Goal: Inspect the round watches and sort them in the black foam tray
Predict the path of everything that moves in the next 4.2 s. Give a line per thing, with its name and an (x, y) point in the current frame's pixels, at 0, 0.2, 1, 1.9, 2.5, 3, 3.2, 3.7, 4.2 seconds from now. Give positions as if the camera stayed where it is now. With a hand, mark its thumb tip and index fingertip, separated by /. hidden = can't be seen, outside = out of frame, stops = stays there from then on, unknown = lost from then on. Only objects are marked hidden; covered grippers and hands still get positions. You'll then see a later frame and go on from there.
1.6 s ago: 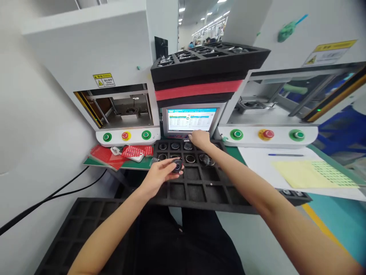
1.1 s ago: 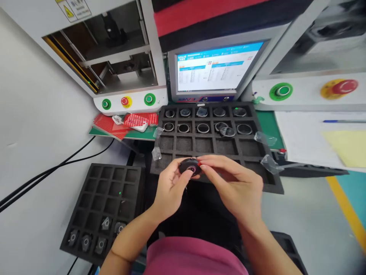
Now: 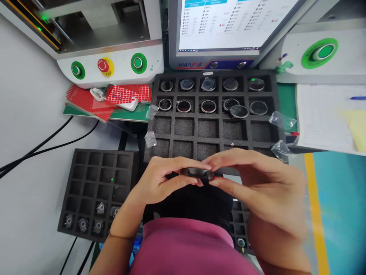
round black watch: (197, 173) (195, 170) (171, 137) (197, 121) (191, 108) stops
round black watch: (238, 112) (238, 112) (238, 112) (243, 107) (260, 167) (226, 172) (227, 179) (219, 183) (186, 149)
left hand: (204, 180)/(218, 170) (197, 175)/(210, 164) (175, 135)/(177, 136) (201, 119)/(197, 115) (255, 163)/(248, 162) (228, 182)/(222, 173) (227, 191)/(226, 178) (219, 189)/(219, 182) (184, 150)/(180, 151)
right hand: (207, 178)/(211, 176) (206, 175)/(208, 178) (226, 164)/(224, 169) (230, 118)/(248, 93) (263, 185)/(282, 134) (236, 184)/(291, 175) (236, 184)/(279, 175) (230, 184)/(274, 171) (271, 161)/(310, 169)

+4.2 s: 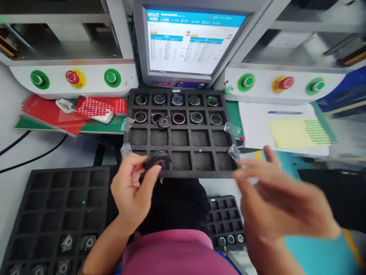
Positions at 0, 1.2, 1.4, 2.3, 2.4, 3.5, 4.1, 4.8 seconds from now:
round black watch: (164, 121) (164, 121) (164, 121) (164, 121) (164, 121) (164, 121) (161, 118) (188, 156)
round black watch: (158, 162) (172, 162) (170, 162) (179, 171) (178, 170) (142, 129) (143, 133) (144, 136)
clear plastic film: (232, 129) (230, 128) (233, 125) (183, 176) (183, 174) hidden hidden hidden
clear plastic film: (234, 152) (234, 152) (234, 152) (234, 152) (234, 152) (234, 152) (247, 149) (212, 164)
left hand: (158, 163)/(154, 164) (179, 160)/(177, 161) (177, 158)/(177, 154) (171, 163)/(189, 179) (181, 168)/(190, 174) (151, 133)/(149, 133) (168, 123)/(159, 121) (198, 156)/(191, 154)
right hand: (226, 164)/(249, 168) (233, 126)/(257, 119) (237, 126)/(267, 115) (190, 177)/(207, 146) (191, 175)/(208, 146) (274, 147)/(310, 144) (250, 151)/(276, 146) (215, 160)/(238, 138)

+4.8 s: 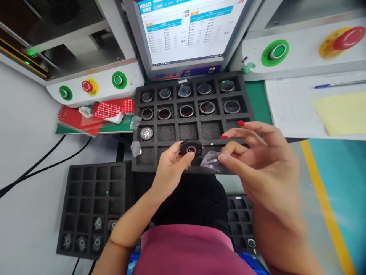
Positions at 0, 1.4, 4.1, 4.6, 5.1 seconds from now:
round black watch: (191, 151) (171, 143) (172, 137) stops
clear plastic film: hidden hidden (103, 228) (98, 217) (143, 206)
left hand: (201, 151)/(195, 149) (171, 142)/(177, 136) (103, 226)/(101, 226) (93, 220)/(96, 223) (140, 203)/(137, 215)
right hand: (216, 156)/(246, 129) (211, 154)/(248, 140) unknown

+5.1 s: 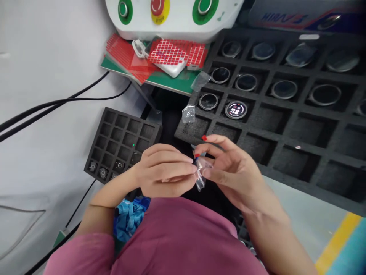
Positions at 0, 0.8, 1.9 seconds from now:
clear plastic film: (201, 172) (245, 159) (257, 170)
left hand: (193, 167)/(188, 177) (241, 164)/(244, 166) (250, 162)/(237, 169)
right hand: (199, 169)/(207, 142) (236, 163)/(293, 144) (266, 168)/(312, 134)

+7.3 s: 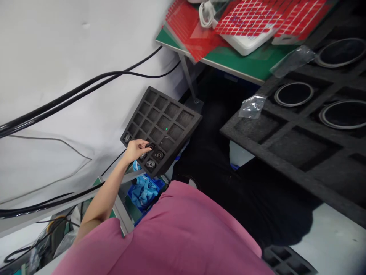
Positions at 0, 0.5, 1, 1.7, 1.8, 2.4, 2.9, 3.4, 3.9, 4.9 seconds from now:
round black watch: (149, 147) hidden hidden hidden hidden outside outside hidden hidden hidden
round black watch: (158, 155) (157, 155) (276, 109) outside stops
left hand: (153, 148)/(151, 147) (161, 157)/(157, 159) (286, 117)/(268, 108) unknown

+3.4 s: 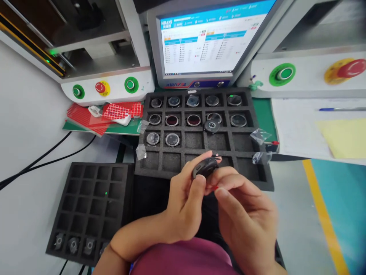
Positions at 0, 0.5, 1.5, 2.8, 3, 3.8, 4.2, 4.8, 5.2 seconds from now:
round black watch: (205, 167) (208, 173) (206, 167) (214, 185) (218, 183) (179, 120) stops
round black watch: (212, 125) (212, 125) (212, 125) (212, 125) (212, 125) (215, 123) (213, 129) (217, 181) (217, 205)
left hand: (202, 172)/(217, 155) (202, 185)/(219, 155) (195, 173)/(217, 157) (213, 188)/(221, 177) (216, 187)/(223, 178) (209, 127)/(215, 119) (211, 132)/(219, 123) (233, 192)/(217, 182) (227, 211)/(218, 201)
right hand: (213, 184)/(216, 195) (212, 178)/(215, 193) (231, 175)/(234, 167) (208, 182)/(212, 184) (209, 178)/(214, 178) (246, 145)/(260, 142) (253, 153)/(271, 150) (232, 166)/(259, 161) (224, 174)/(255, 171)

